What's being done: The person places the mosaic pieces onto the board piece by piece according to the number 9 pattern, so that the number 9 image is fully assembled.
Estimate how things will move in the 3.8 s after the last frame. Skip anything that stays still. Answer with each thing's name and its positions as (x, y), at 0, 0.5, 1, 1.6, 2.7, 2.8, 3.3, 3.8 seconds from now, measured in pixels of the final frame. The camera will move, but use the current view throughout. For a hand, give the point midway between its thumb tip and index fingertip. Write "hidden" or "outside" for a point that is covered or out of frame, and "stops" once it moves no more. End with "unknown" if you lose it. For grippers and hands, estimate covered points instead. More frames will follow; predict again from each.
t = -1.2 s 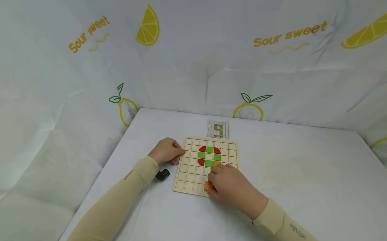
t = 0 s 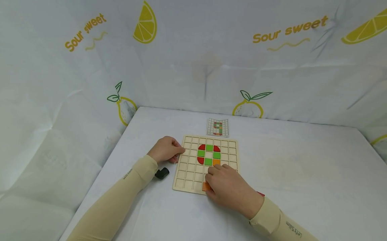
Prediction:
red quarter-circle mosaic tile: (261, 195) (261, 195) (261, 195) (260, 196) (256, 192) (252, 189) (229, 180) (206, 181)
right hand: (215, 188) (215, 188) (226, 186) (257, 200) (263, 198) (259, 195) (235, 185) (214, 185)

